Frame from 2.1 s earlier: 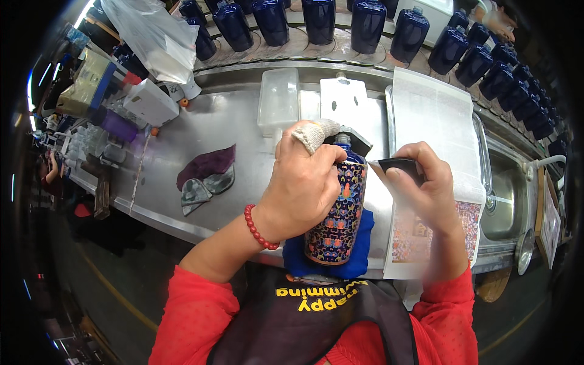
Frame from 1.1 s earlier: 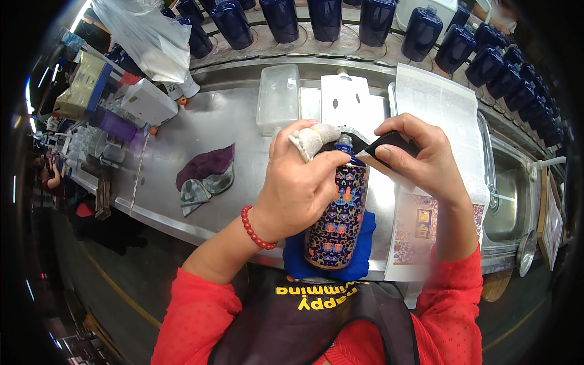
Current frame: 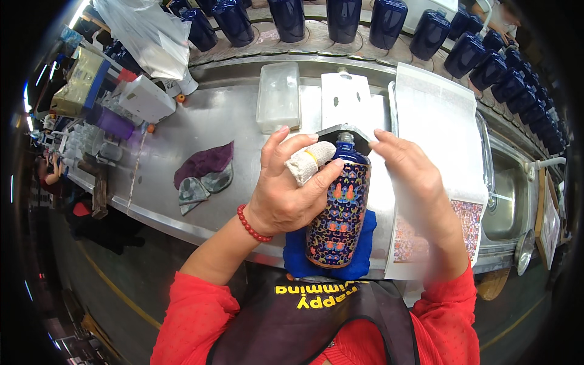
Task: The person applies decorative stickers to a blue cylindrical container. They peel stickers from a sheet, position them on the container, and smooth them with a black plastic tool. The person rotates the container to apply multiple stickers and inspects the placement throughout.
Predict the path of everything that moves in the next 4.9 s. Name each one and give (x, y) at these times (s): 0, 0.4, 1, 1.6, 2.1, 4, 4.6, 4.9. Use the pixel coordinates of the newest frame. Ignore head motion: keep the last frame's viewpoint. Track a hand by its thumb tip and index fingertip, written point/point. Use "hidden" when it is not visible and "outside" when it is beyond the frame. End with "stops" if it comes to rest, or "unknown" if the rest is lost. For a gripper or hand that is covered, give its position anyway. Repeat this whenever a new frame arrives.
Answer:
blue bottle with patterned decal: (339, 208) (338, 208) (337, 209) (340, 208) (333, 199) (223, 306) (241, 308) (242, 306)
left hand: (319, 184)/(339, 164) (321, 186)/(341, 164) (325, 183)/(344, 158) (341, 193)/(355, 159) (318, 119)/(338, 138) (222, 305)/(220, 308) (241, 307)/(240, 312) (242, 304)/(242, 311)
right hand: (390, 161)/(374, 143) (375, 178)/(353, 162) (380, 178)/(360, 159) (397, 198)/(384, 171) (342, 254)/(371, 210) (221, 206)/(205, 200) (221, 209)/(203, 202) (224, 209)/(204, 204)

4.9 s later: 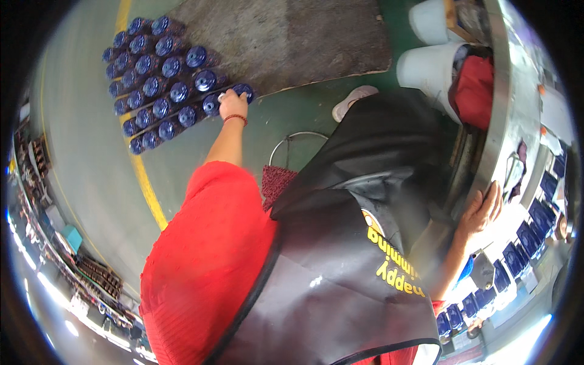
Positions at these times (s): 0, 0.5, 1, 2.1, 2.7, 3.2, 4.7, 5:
glossy blue bottle: hidden hidden (507, 264) (487, 270) (477, 254) (468, 255) (481, 243) (481, 243)
black plastic scraper: hidden hidden hidden (489, 294) (469, 280) hidden hidden hidden
ornate decal with gold characters: (443, 318) (443, 318) (443, 318) (443, 318) (443, 318) (443, 318) (437, 297) (437, 297)
left hand: (246, 94)/(232, 95) (278, 76)/(270, 59) (445, 158)/(458, 144) (507, 296)/(505, 287) (503, 275)/(491, 271) (483, 285)/(491, 251) (454, 274)/(456, 259) (453, 263)/(455, 252)
right hand: (481, 190)/(496, 181) (473, 250)/(494, 250) (528, 257)/(527, 264) (508, 298)/(509, 280) (487, 282)/(489, 262) (469, 283)/(477, 272) (431, 294)/(439, 290) (429, 297)/(438, 295)

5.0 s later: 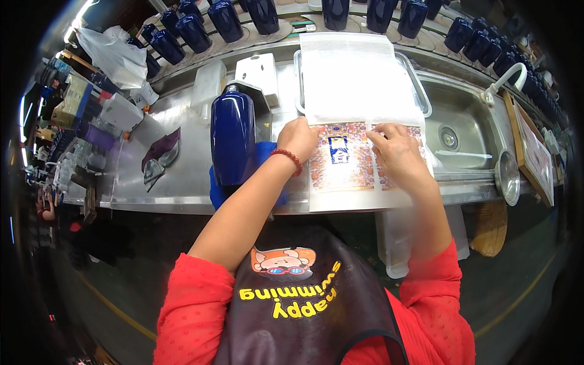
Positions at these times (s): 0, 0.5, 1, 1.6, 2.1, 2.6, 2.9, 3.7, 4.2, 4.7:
glossy blue bottle: (233, 137) (233, 137) (233, 137) (252, 148) (236, 133) (244, 136) (234, 138) stops
ornate decal with gold characters: (342, 155) (341, 157) (345, 104) (345, 84) (347, 64) (288, 77) (211, 110) (226, 146) (238, 144) (238, 142)
left hand: (315, 129)/(304, 130) (318, 140)/(312, 140) (286, 112)/(282, 104) (248, 202)/(222, 148) (219, 179)/(203, 129) (241, 187)/(217, 147) (220, 170)/(195, 115) (214, 119)/(217, 130) (220, 113)/(225, 123) (205, 118)/(205, 109)
right hand: (379, 148)/(371, 133) (356, 133)/(343, 108) (342, 75)/(349, 75) (359, 67)/(364, 67) (352, 34)/(358, 31) (295, 35)/(313, 33) (239, 65)/(248, 54) (243, 103)/(256, 100) (255, 104)/(267, 107) (262, 107)/(262, 86)

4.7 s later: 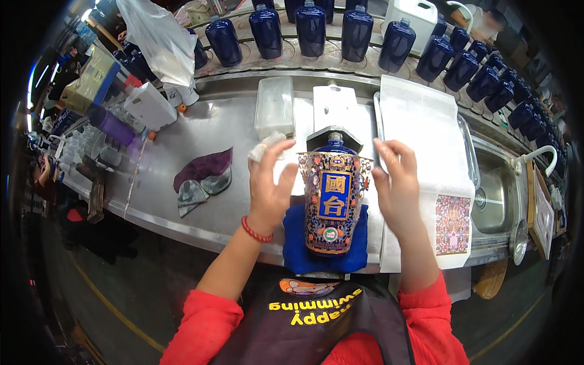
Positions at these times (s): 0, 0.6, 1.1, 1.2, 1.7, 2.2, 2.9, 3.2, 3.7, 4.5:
left hand: (298, 164)/(291, 147) (335, 216)/(324, 165) (335, 228)/(309, 169) (333, 224)/(306, 162) (336, 220)/(306, 157) (330, 223)/(298, 163) (333, 218)/(302, 160) (336, 221)/(307, 157) (327, 214)/(305, 153) (334, 220)/(321, 157)
right hand: (366, 169)/(372, 145) (347, 209)/(358, 166) (345, 217)/(358, 170) (348, 218)/(360, 168) (348, 213)/(359, 162) (350, 213)/(364, 166) (351, 217)/(365, 164) unknown

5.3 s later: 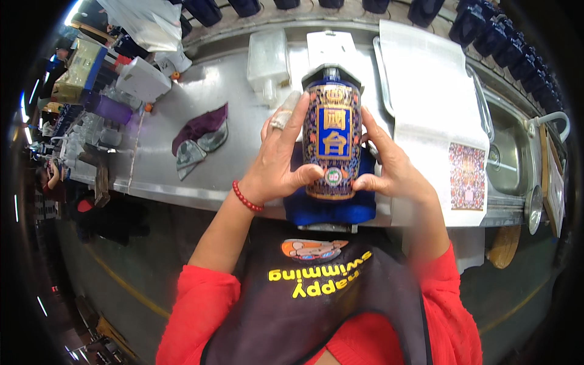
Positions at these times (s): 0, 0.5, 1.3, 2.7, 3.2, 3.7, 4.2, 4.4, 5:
black plastic scraper: hidden hidden hidden hidden (349, 145) (357, 148) (379, 190) (385, 185) (378, 183)
right hand: (350, 190)/(360, 108) (347, 187)/(358, 103) (346, 178)/(362, 97) (354, 201)/(362, 105) (356, 145)/(358, 129) (368, 158)/(358, 144) (374, 192)/(380, 182) (388, 169)/(388, 169) (387, 163)/(385, 163)

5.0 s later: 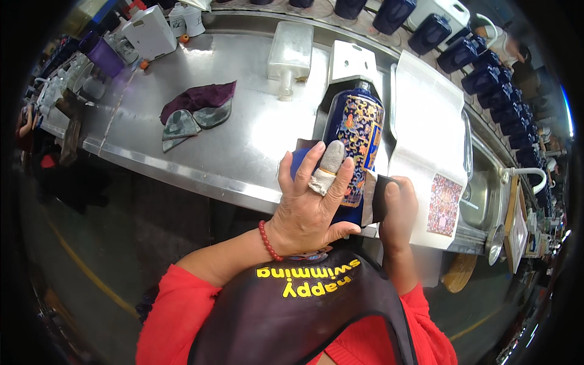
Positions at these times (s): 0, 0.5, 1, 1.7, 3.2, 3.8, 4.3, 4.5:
black plastic scraper: (376, 198) (376, 198) (373, 199) (392, 181) (341, 117) (357, 210) (388, 195) hidden
ornate decal with gold characters: (362, 149) (365, 141) (363, 144) (361, 151) (350, 158) (347, 146) (338, 144) (338, 143)
left hand: (357, 231)/(346, 160) (376, 206)/(358, 129) (374, 170)/(340, 100) (345, 215)/(345, 143) (315, 193)/(305, 131) (336, 210)/(321, 140) (328, 207)/(310, 137) (326, 204)/(316, 146)
right hand: (390, 183)/(385, 181) (389, 183)/(383, 181) (384, 185)/(379, 184) (401, 169)/(401, 163) (351, 123)/(356, 118) (351, 220)/(358, 204) (387, 196)/(390, 182) (362, 214)/(362, 191)

